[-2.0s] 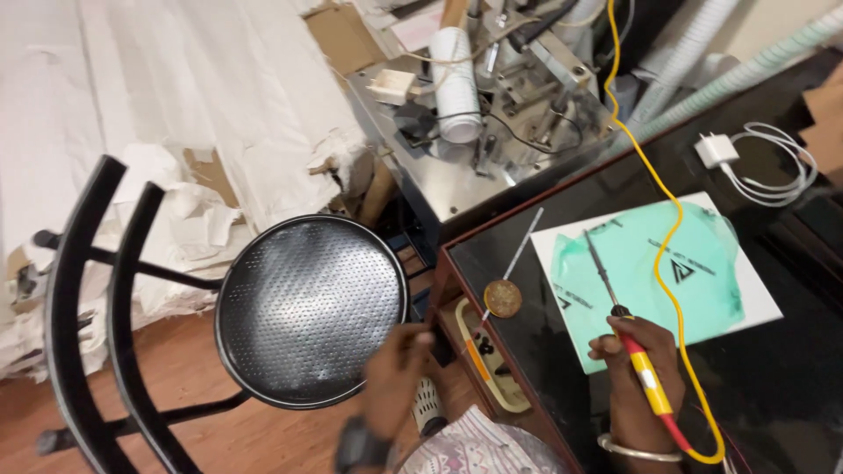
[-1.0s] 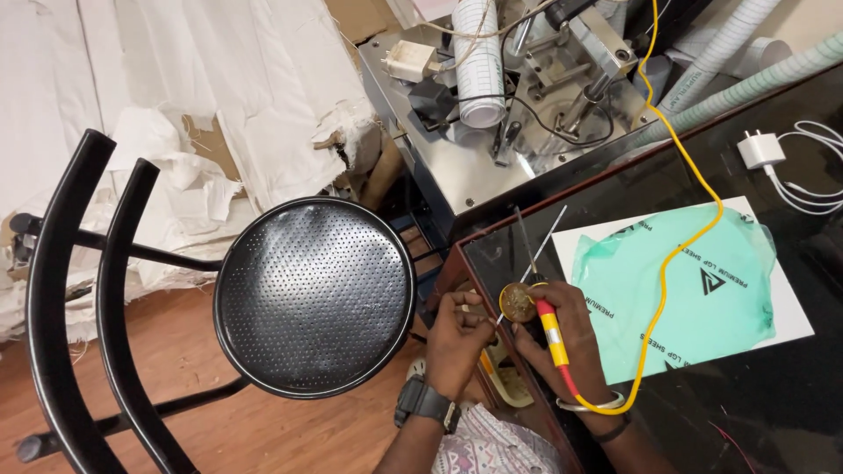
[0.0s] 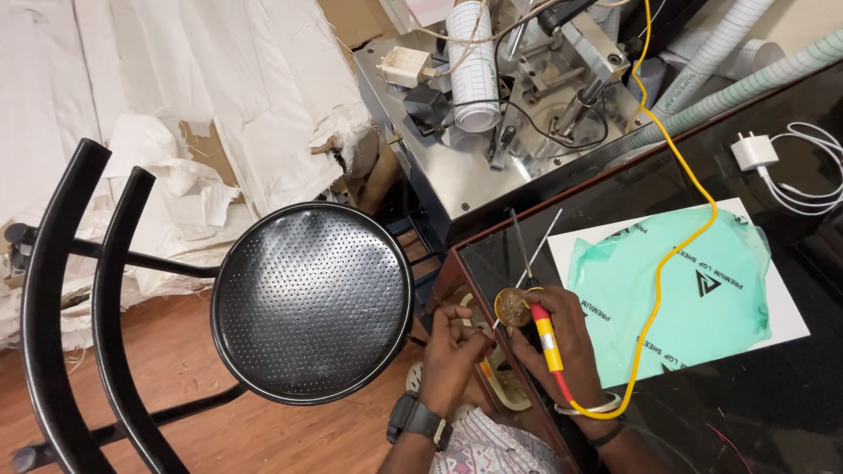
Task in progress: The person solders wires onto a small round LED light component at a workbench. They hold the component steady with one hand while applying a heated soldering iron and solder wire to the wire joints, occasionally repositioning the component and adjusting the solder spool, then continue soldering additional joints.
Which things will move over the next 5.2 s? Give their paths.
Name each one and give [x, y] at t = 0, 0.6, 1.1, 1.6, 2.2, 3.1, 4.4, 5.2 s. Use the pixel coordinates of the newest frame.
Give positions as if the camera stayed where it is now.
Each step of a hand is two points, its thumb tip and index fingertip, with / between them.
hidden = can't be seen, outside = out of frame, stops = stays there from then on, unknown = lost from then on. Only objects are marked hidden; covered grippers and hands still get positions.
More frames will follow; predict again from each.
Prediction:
red and yellow soldering iron: [543, 324] [548, 325] [550, 327] [551, 327] [553, 328] [558, 328] [535, 314] [528, 314]
right hand: [513, 335]/[527, 293] [516, 331]/[532, 295] [519, 330]/[534, 296] [523, 328]/[538, 296] [528, 326]/[540, 296] [528, 326]/[543, 296] [506, 329]/[521, 284] [502, 327]/[512, 285]

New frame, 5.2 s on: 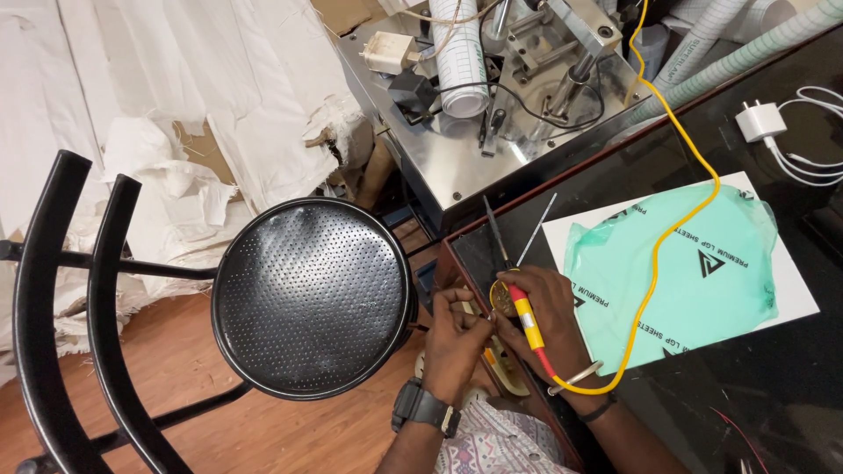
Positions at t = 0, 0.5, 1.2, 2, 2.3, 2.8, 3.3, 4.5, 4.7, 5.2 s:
red and yellow soldering iron: [522, 303] [520, 303] [520, 303] [579, 294] [798, 317] [839, 380] [635, 413] [622, 416] [632, 412] [659, 421]
small blue solder wire spool: hidden hidden hidden hidden [669, 428] [662, 421] [443, 326] [423, 327] [435, 321] [456, 315]
left hand: [487, 321]/[470, 297] [487, 321]/[468, 296] [487, 319]/[466, 296] [485, 323]/[467, 296] [505, 327]/[496, 296] [645, 442]/[664, 409] [449, 330]/[450, 311] [440, 320]/[445, 312] [453, 319]/[453, 311] [477, 316]/[471, 310]
right hand: [496, 317]/[504, 274] [497, 316]/[502, 274] [497, 314]/[502, 273] [549, 298]/[561, 268] [790, 306]/[772, 281] [832, 371]/[828, 341] [614, 411]/[626, 379] [594, 406]/[603, 385] [606, 403]/[614, 381] [635, 412]/[636, 392]

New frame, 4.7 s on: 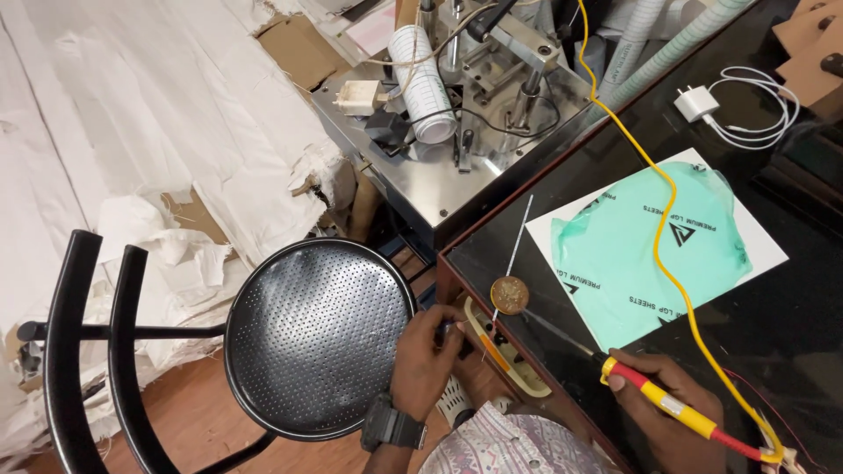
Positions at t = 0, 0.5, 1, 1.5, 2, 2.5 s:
red and yellow soldering iron: [640, 382] [669, 389] [651, 384] [636, 399] [618, 392] [618, 390]
small blue solder wire spool: [443, 330] [461, 321] [466, 318] [470, 311] stops
left hand: [459, 326]/[457, 319] [481, 319]/[474, 315] [480, 322]/[478, 315] [486, 319]/[477, 315] stops
right hand: [615, 378]/[618, 357] [644, 385]/[642, 366] [624, 378]/[616, 361] [604, 397]/[606, 374] [588, 388]/[591, 364] [587, 385]/[590, 363]

